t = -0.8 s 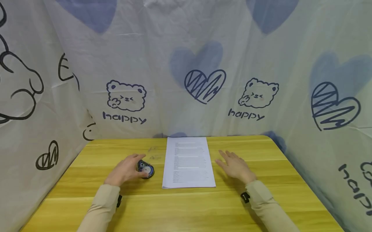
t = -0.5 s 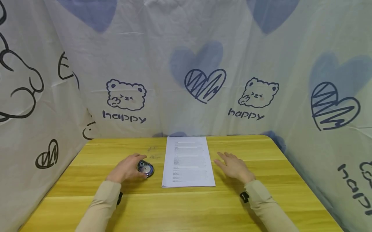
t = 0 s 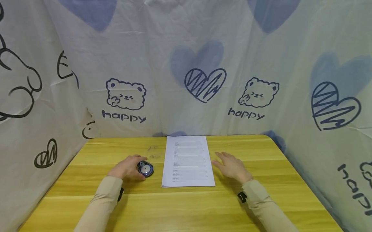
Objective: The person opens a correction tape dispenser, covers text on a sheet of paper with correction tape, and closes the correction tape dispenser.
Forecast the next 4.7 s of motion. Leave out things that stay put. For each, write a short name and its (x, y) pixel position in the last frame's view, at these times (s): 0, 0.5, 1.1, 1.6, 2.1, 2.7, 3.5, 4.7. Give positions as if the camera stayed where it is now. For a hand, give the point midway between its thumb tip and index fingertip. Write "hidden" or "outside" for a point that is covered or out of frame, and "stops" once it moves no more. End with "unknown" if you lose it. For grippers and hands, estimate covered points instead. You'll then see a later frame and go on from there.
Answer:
blue correction tape dispenser: (146, 169) (147, 168) (147, 168) (150, 162) (159, 161) (170, 159) (183, 159) (186, 162)
small dark translucent dispenser cap: (141, 164) hidden hidden hidden hidden hidden hidden (177, 163)
left hand: (147, 165) (149, 166) (149, 166) (152, 162) (161, 159) (172, 160) (179, 159) (182, 166)
right hand: (212, 154) (209, 158) (204, 160) (202, 160) (198, 159) (188, 157) (185, 156) (182, 160)

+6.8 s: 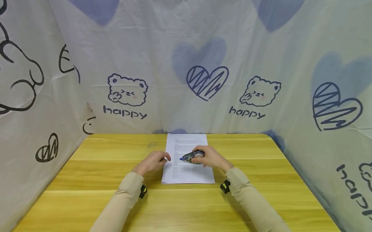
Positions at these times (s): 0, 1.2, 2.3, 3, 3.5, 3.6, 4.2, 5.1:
left hand: (167, 158) (173, 167) stops
right hand: (189, 155) (187, 155) (185, 161) stops

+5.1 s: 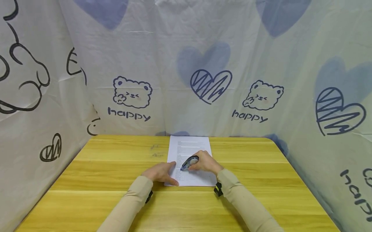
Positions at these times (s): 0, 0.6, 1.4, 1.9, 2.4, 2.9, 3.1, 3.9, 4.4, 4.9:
blue correction tape dispenser: (191, 162) (190, 162) (191, 161) (192, 161) (193, 161) (195, 162) (196, 162) stops
right hand: (188, 165) (188, 164) (189, 164) (190, 164) (191, 164) (193, 165) stops

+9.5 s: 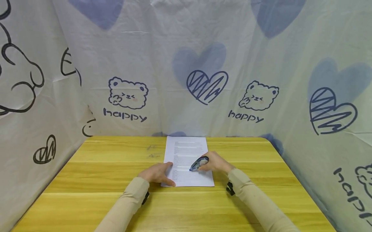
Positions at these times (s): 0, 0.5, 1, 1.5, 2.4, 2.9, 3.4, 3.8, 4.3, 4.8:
blue correction tape dispenser: (200, 162) (201, 163) (202, 163) (202, 163) (203, 163) (205, 163) stops
right hand: (197, 165) (198, 164) (199, 165) (200, 165) (201, 165) (202, 165) stops

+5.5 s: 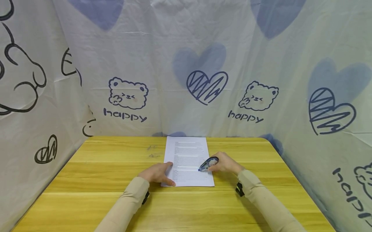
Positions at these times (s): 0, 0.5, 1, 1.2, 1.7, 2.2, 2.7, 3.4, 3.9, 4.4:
blue correction tape dispenser: (209, 163) (209, 164) (209, 163) (210, 163) (211, 162) (211, 161) (208, 159) (207, 158) (206, 155) (205, 153)
left hand: (173, 170) (173, 170) (173, 170) (173, 170) (173, 171) (171, 167) (167, 161) (173, 160) (177, 162) (178, 159)
right hand: (206, 165) (206, 165) (206, 165) (206, 165) (207, 165) (206, 164) (204, 162) (201, 160) (201, 155) (200, 152)

